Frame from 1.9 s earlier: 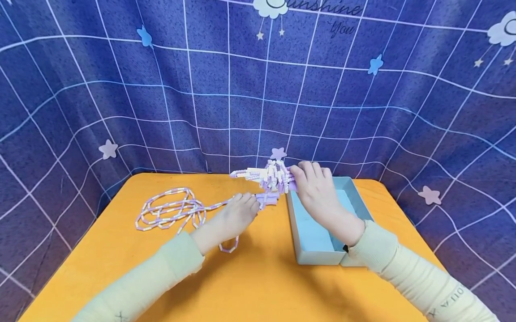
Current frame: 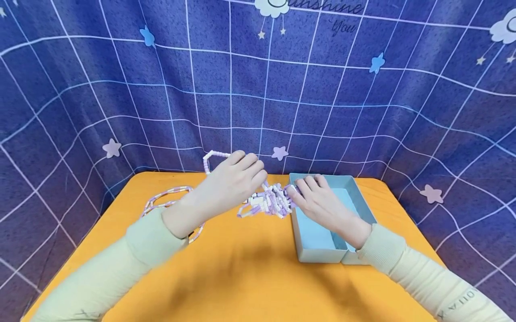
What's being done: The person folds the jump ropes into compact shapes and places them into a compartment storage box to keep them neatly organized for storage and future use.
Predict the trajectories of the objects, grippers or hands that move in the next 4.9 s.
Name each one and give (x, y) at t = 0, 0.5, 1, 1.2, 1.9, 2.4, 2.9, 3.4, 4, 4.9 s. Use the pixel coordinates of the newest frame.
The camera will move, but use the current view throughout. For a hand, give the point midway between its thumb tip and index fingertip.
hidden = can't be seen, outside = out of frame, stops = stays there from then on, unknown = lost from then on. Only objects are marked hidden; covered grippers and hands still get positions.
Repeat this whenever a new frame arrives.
purple and white beaded jump rope: (274, 200) (273, 214) (275, 214) (278, 212) (282, 212) (287, 187) (287, 180) stops
left hand: (251, 174) (242, 165) (236, 171) (232, 170) (234, 176) (241, 191) (255, 216) (260, 205) (263, 189) (262, 188)
right hand: (290, 191) (285, 202) (286, 202) (289, 201) (292, 201) (294, 184) (298, 182) (297, 186) (296, 183) (296, 180)

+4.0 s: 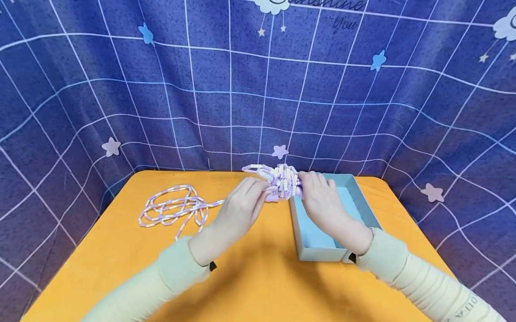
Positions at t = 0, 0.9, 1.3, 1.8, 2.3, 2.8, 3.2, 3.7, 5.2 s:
left hand: (263, 189) (262, 187) (268, 187) (270, 186) (271, 185) (269, 181) (263, 177) (258, 179) (263, 182)

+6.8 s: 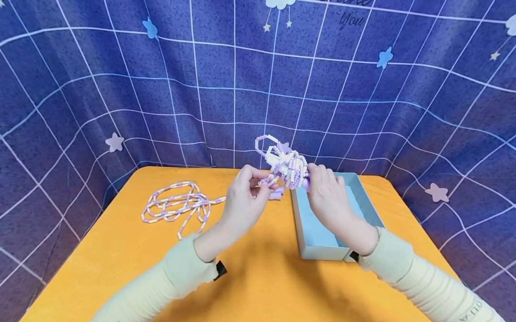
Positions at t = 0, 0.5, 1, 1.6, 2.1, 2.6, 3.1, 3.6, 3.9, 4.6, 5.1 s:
purple and white beaded jump rope: (290, 168) (289, 174) (287, 176) (286, 176) (286, 180) (285, 188) (285, 192) (284, 202) (286, 203) stops
left hand: (262, 180) (264, 174) (267, 174) (267, 176) (268, 178) (267, 187) (265, 191) (262, 201) (263, 203) (265, 200) (265, 204)
right hand: (305, 174) (303, 175) (301, 178) (300, 179) (299, 180) (296, 186) (294, 187) (290, 195) (294, 194) (291, 200) (293, 200)

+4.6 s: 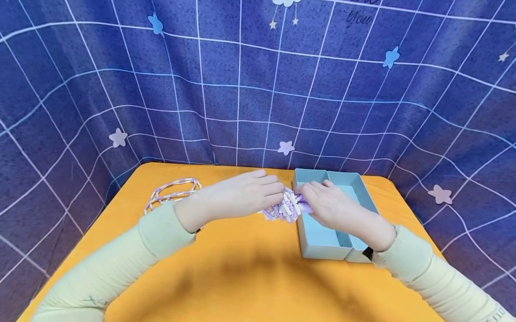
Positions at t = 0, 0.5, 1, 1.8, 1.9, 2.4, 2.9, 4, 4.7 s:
purple and white beaded jump rope: (289, 206) (290, 204) (288, 206) (289, 191) (290, 188) (289, 185) (289, 193) (310, 200) (346, 190)
left hand: (270, 198) (269, 202) (267, 198) (268, 196) (269, 195) (271, 191) (270, 196) (259, 186) (261, 188)
right hand: (295, 198) (297, 198) (295, 199) (302, 188) (303, 186) (303, 183) (301, 189) (322, 206) (352, 204)

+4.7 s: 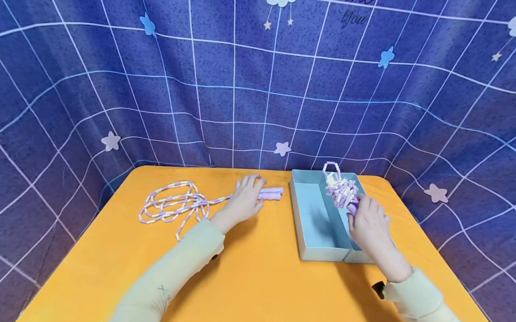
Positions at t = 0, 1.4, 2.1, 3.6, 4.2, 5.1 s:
purple and white beaded jump rope: (343, 191) (347, 199) (353, 206) stops
purple and white beaded jump rope: (193, 203) (196, 203) (198, 204) (202, 215) (198, 211) (194, 208)
left hand: (258, 190) (250, 196) (250, 193) (272, 190) (272, 206) (271, 203)
right hand: (349, 205) (347, 210) (341, 200) (287, 184) stops

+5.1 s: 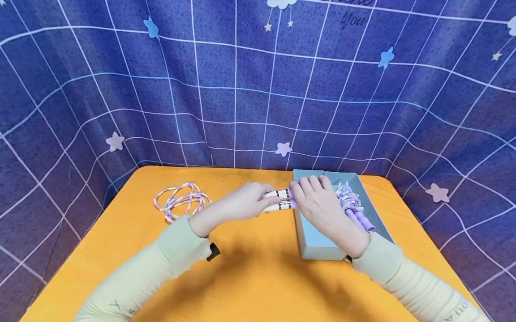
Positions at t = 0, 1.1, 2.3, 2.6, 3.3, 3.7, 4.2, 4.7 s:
purple and white beaded jump rope: (197, 204) (244, 202) (259, 201) (264, 204) (255, 209) (256, 206) (260, 198) (261, 187)
left hand: (271, 201) (242, 211) (251, 200) (262, 186) (272, 166) (267, 165) (255, 175) (244, 186)
right hand: (289, 186) (334, 150) (313, 167) (302, 177) (286, 192) (291, 193) (303, 183) (306, 173)

